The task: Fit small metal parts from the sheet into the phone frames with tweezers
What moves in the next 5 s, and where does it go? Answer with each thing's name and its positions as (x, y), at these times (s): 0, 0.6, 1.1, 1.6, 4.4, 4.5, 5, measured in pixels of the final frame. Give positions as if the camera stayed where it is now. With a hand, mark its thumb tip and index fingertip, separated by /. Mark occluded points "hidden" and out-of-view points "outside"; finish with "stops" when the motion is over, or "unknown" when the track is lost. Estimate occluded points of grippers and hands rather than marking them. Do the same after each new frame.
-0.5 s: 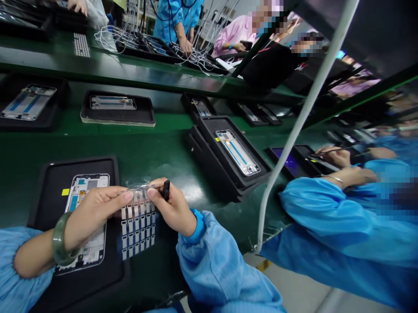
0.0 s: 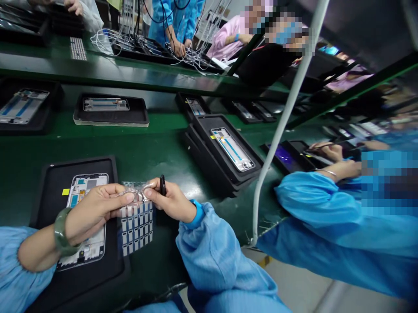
black tweezers: (162, 185) (185, 194) (209, 233) (205, 192) (136, 197) (128, 202) (103, 214)
clear sheet of small metal parts: (137, 219) (152, 205) (204, 252) (139, 196) stops
small metal part: hidden hidden hidden hidden hidden (86, 221) (60, 215)
left hand: (137, 194)/(133, 199) (139, 195)/(140, 185) (160, 232)/(167, 197) (165, 223)/(170, 197) unknown
right hand: (144, 189)/(143, 193) (162, 193)/(157, 189) (195, 222)/(194, 205) (201, 183)/(196, 187) (126, 194)/(125, 186) (116, 196)/(117, 188) (74, 221)/(71, 211)

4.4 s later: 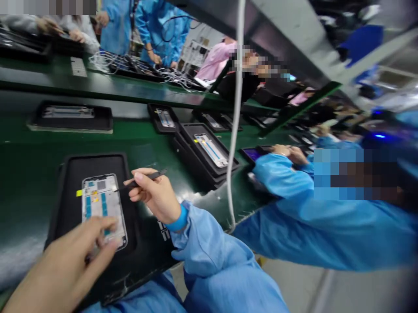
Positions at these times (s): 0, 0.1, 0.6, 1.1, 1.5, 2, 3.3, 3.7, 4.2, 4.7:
black tweezers: (140, 179) (135, 182) (119, 189) (114, 187) (116, 190) (116, 160) (111, 162) (111, 163) (110, 164) (111, 160)
small metal part: hidden (105, 195) (85, 194) (82, 191) (84, 192) (90, 173) (88, 176) stops
right hand: (135, 175)/(131, 173) (128, 175)/(125, 174) (97, 194)/(95, 186) (93, 193)/(91, 183) (97, 194)/(92, 187) (100, 158)/(105, 160) (92, 163)/(99, 165) (92, 164)/(99, 166) (95, 164)/(101, 164) (96, 163)/(98, 158)

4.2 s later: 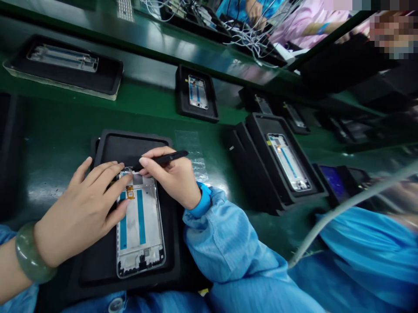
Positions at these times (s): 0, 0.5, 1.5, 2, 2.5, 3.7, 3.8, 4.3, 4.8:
black tweezers: (160, 160) (160, 154) (153, 157) (154, 155) (154, 156) (150, 153) (149, 153) (141, 152) (152, 156)
right hand: (142, 157)/(146, 156) (142, 155)/(143, 146) (139, 159)/(136, 152) (138, 156)/(136, 148) (136, 156)/(136, 152) (134, 156)/(132, 150) (133, 156)/(129, 150) (131, 157)/(122, 153) (133, 158)/(131, 157)

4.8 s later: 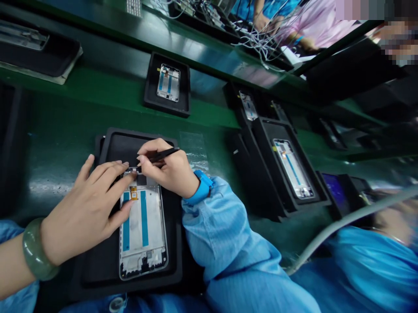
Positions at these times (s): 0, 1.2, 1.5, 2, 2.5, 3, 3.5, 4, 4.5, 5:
black tweezers: (157, 157) hidden hidden (249, 122) (207, 250) (232, 189) (237, 194) (236, 193) (240, 190) (228, 188)
black tray with phone frame: (168, 84) (166, 81) (178, 81) (204, 108) (140, 228) stops
small metal part: hidden hidden hidden hidden hidden hidden hidden hidden (213, 195) (181, 202)
left hand: (132, 202)/(136, 177) (119, 151)/(116, 127) (127, 154)/(127, 135) (130, 140)/(121, 113) (105, 158)/(101, 140) (203, 240)/(202, 209) (210, 232)/(206, 211) (211, 233)/(206, 212) (204, 230)/(204, 211) (176, 205)/(162, 211)
right hand: (139, 159)/(136, 157) (176, 89)/(185, 93) (199, 90)/(205, 91) (240, 129)/(240, 136) (193, 237)/(202, 252) (226, 183)/(224, 184) (229, 186)/(227, 189) (229, 185)/(226, 187) (236, 182)/(232, 181) (221, 179)/(208, 172)

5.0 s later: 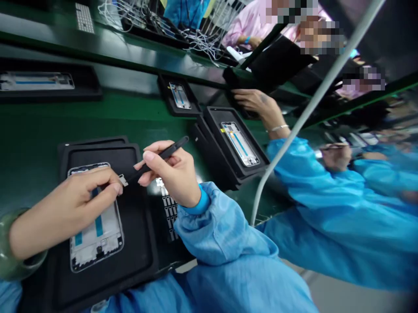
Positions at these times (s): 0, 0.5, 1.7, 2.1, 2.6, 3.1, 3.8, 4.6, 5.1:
black tweezers: (157, 159) (114, 153) (108, 146) (108, 146) (107, 147) (109, 140) (107, 145) (96, 149) (101, 151)
small metal part: (123, 180) (80, 166) stops
left hand: (120, 184)/(115, 195) (78, 198)/(82, 176) (81, 192)/(82, 179) (80, 192)/(82, 179) (79, 192)/(89, 174) (81, 192)/(91, 175) (83, 194)/(91, 171) (82, 193)/(90, 167) (81, 193)/(91, 173)
right hand: (144, 150)/(143, 150) (98, 147)/(106, 152) (88, 143)/(99, 147) (88, 143)/(100, 147) (85, 148)/(98, 150) (89, 143)/(98, 139) (85, 149)/(88, 148) (78, 153)/(80, 152) (85, 146)/(84, 148)

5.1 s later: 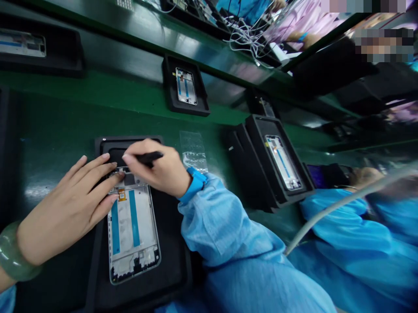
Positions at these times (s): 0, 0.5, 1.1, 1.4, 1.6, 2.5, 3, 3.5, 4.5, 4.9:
black tweezers: (145, 158) (160, 121) (225, 100) (258, 89) (253, 128) (236, 194) (226, 194) (225, 194) (250, 204) (249, 205)
black tray with phone frame: (137, 226) (136, 196) (115, 73) stops
black tray with phone frame: (185, 86) (185, 86) (185, 86) (229, 81) (208, 99) (115, 221) stops
left hand: (115, 199)/(125, 177) (94, 187)/(101, 149) (87, 174)/(92, 144) (97, 177)/(105, 154) (97, 175)/(103, 150) (182, 237)/(191, 210) (201, 228)/(196, 209) (200, 228)/(196, 208) (202, 199)/(193, 200) (202, 198)/(196, 199)
right hand: (131, 152)/(126, 152) (156, 124)/(156, 122) (205, 103)/(211, 101) (255, 102)/(256, 105) (248, 132)/(247, 140) (228, 186)/(225, 186) (214, 189)/(214, 190) (213, 190)/(213, 190) (247, 195)/(238, 196) (242, 195)/(237, 197)

